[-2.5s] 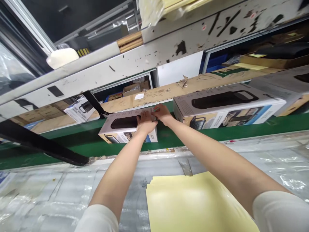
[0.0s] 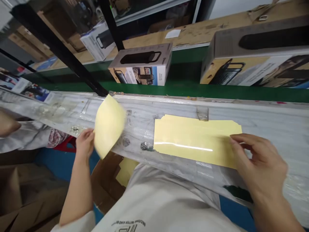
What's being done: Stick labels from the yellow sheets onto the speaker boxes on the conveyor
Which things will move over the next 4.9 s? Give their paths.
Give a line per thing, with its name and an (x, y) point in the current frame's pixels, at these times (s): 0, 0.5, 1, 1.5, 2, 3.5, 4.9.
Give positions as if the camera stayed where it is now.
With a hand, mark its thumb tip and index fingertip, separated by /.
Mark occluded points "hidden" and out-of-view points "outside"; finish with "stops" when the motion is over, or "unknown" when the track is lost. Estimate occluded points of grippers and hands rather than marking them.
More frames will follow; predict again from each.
empty yellow backing sheet: (109, 126) (110, 172) hidden hidden hidden hidden hidden
stack of yellow label sheets: (196, 140) (196, 140) (197, 137) (196, 134) (194, 141) stops
left hand: (97, 133)/(94, 133) (111, 168)/(108, 165) (167, 118)/(172, 115) (169, 112)/(175, 115) (165, 124)/(172, 120) (168, 130)/(171, 117) (174, 121)/(188, 113)
right hand: (231, 139)/(229, 139) (201, 157)/(196, 142) (197, 154)/(191, 144) (193, 146)/(194, 134) (201, 130)/(210, 121) (167, 123)/(166, 126) (219, 95)/(221, 99)

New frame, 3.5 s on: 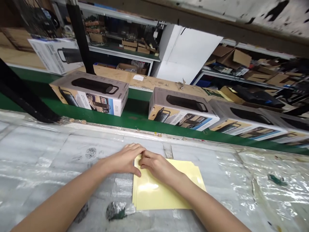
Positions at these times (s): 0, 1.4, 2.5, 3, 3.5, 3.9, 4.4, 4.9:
speaker box: (183, 110) (183, 110) (183, 110) (183, 110) (183, 110) (169, 99) (165, 103) (161, 116)
clear round sticker: hidden (184, 149) (183, 108) (173, 105) hidden hidden hidden hidden
left hand: (142, 175)/(145, 157) (150, 166)/(162, 154) (169, 109)/(175, 101) (166, 109)/(170, 101) (164, 109)/(168, 99) (163, 108)/(167, 97) (148, 102)/(144, 95) (147, 138)/(148, 135)
right hand: (141, 165)/(139, 169) (186, 143)/(185, 144) (186, 112)/(185, 109) (176, 104)/(170, 101) (170, 109)/(171, 97) (170, 98)/(170, 99) (178, 107)/(180, 106) (164, 170)/(159, 171)

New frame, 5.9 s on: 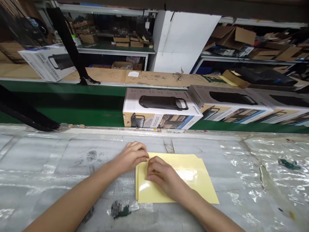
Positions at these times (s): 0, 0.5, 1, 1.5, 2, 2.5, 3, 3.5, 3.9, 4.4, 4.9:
clear round sticker: hidden (135, 95) (119, 91) (115, 96) (116, 95) hidden hidden hidden hidden hidden hidden
left hand: (145, 158)/(148, 159) (130, 103)/(125, 100) (128, 105)/(128, 99) (125, 105)/(125, 98) (123, 105)/(123, 99) (120, 103)/(116, 95) (130, 101)/(126, 95) (149, 163)/(152, 160) (149, 164)/(152, 160) (148, 164)/(153, 161) (133, 82)/(134, 85)
right hand: (148, 176)/(149, 178) (133, 99)/(136, 92) (120, 93)/(120, 88) (117, 98)/(115, 94) (121, 93)/(115, 93) (127, 95)/(114, 89) (178, 176)/(169, 175) (158, 170)/(155, 178) (157, 170)/(157, 176) (163, 174)/(167, 181) (148, 88)/(151, 85)

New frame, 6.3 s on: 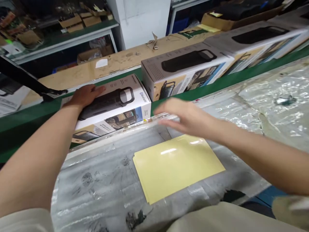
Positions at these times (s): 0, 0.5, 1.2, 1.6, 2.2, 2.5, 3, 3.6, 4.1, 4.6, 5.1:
speaker box: (109, 108) (99, 118) (99, 118) (99, 118) (86, 114) (72, 120) (66, 120) (66, 119) (69, 121) (65, 122) (50, 135)
clear round sticker: hidden hidden hidden (196, 159) (122, 85) (108, 89) (107, 92) hidden hidden hidden hidden
left hand: (103, 87)/(97, 94) (157, 154)/(162, 152) (154, 162)/(160, 156) (140, 93)/(144, 93) (122, 74)/(126, 90) (107, 75)/(115, 91) (102, 74)/(111, 91) (103, 80)/(109, 90) (107, 96)/(106, 86) (77, 74)/(84, 78) (153, 165)/(154, 161)
right hand: (156, 119)/(152, 116) (168, 158)/(164, 162) (169, 163)/(170, 168) (195, 154)/(198, 157) (119, 85)/(127, 82) (106, 90)/(112, 85) (103, 95)/(111, 87) (100, 93)/(111, 95) (104, 106)/(105, 108) (178, 171)/(175, 172) (151, 186)/(150, 191)

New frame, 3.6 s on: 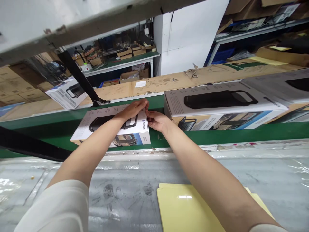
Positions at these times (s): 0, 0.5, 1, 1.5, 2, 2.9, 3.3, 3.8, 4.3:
speaker box: (112, 127) (111, 128) (108, 127) (101, 138) stops
clear round sticker: hidden hidden hidden hidden hidden (203, 117) (196, 116) hidden hidden
left hand: (148, 101)/(148, 109) (144, 113)/(144, 104) (128, 93)/(132, 96) (183, 210)/(183, 204) (183, 209)/(184, 204) (192, 121)/(195, 109) (191, 120)/(192, 110) (190, 123)/(196, 111) (171, 203)/(176, 193)
right hand: (140, 110)/(148, 113) (141, 123)/(140, 124) outside outside outside (209, 117)/(206, 110) (199, 118)/(197, 106) (205, 132)/(203, 133) (182, 197)/(176, 203)

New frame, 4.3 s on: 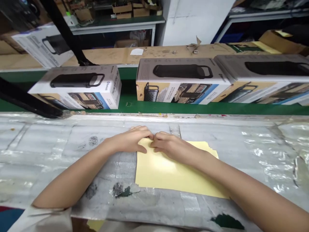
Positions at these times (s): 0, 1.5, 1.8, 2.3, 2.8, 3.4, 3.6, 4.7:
speaker box: (181, 81) (181, 81) (176, 85) (172, 87) (169, 86) (165, 84) (164, 83) hidden
clear round sticker: hidden (165, 100) (136, 61) (125, 65) (120, 60) (119, 70) hidden hidden
left hand: (146, 150)/(152, 143) (131, 69)/(125, 72) (135, 74)/(136, 70) (132, 74)/(133, 69) (129, 69)/(129, 67) (127, 73)/(125, 71) (126, 74)/(125, 71) unknown
right hand: (156, 146)/(150, 149) (164, 100)/(168, 95) (133, 63)/(137, 56) (124, 68)/(123, 60) (120, 62)/(122, 51) (121, 69)/(118, 63) (126, 66)/(122, 61) (186, 159)/(177, 155)

